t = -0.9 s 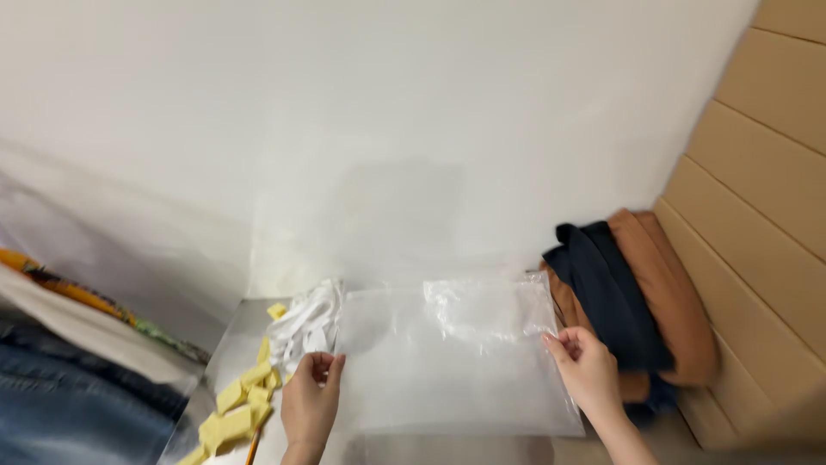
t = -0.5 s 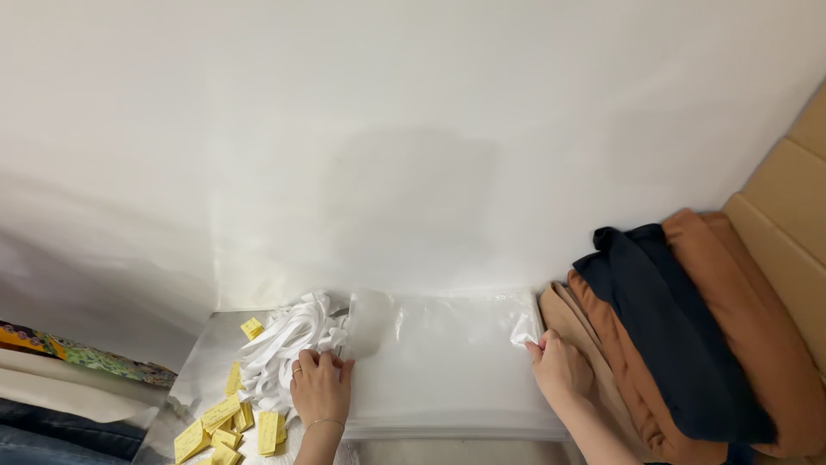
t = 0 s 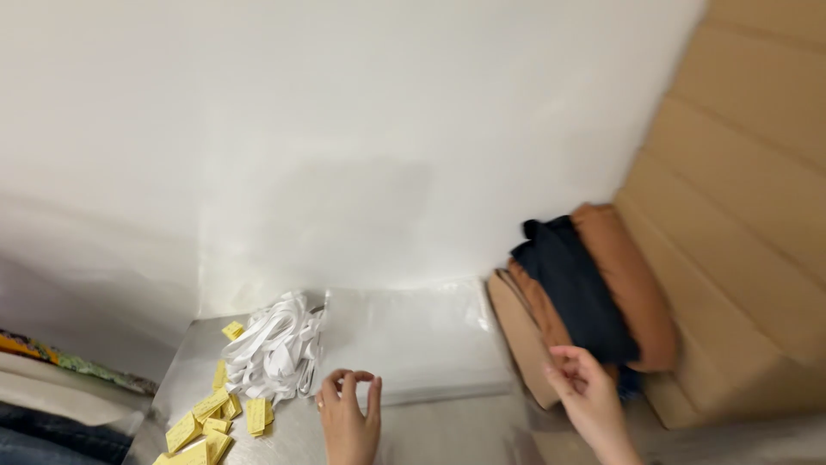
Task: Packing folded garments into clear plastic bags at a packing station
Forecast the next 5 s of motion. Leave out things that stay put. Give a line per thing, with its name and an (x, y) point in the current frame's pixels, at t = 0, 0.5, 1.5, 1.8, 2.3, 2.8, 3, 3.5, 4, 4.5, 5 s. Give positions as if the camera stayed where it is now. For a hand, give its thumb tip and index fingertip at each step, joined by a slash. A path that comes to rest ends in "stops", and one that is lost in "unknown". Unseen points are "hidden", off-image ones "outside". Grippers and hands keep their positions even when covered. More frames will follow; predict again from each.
left hand: (377, 383)/(369, 380) (517, 439)/(514, 431) outside outside outside outside outside outside outside outside outside
right hand: (548, 370)/(551, 354) outside outside outside outside outside outside outside outside outside outside

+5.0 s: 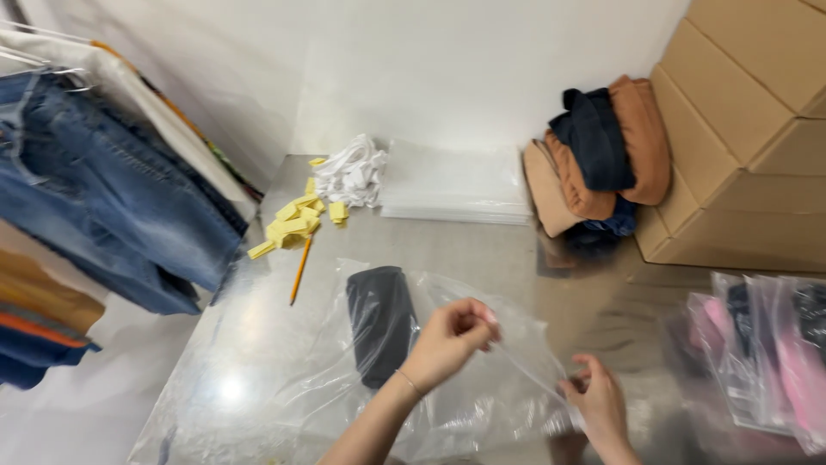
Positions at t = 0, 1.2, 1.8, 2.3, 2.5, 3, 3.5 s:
clear plastic zip bag: (458, 368) (434, 343) (564, 213) stops
folded black garment: (383, 324) (419, 356) (719, 415) (629, 243) (658, 153) (637, 116) (638, 107)
left hand: (493, 324)/(492, 326) (371, 360)/(348, 340) (483, 346)/(470, 318) (639, 239)/(606, 233) (662, 126)/(590, 99) (637, 90)/(596, 112) (528, 337)/(525, 318)
right hand: (561, 384)/(572, 360) (423, 372)/(423, 373) (720, 435)/(709, 410) (664, 244)/(662, 261) (708, 178)/(700, 168) (697, 212)/(659, 211) (585, 317)/(586, 303)

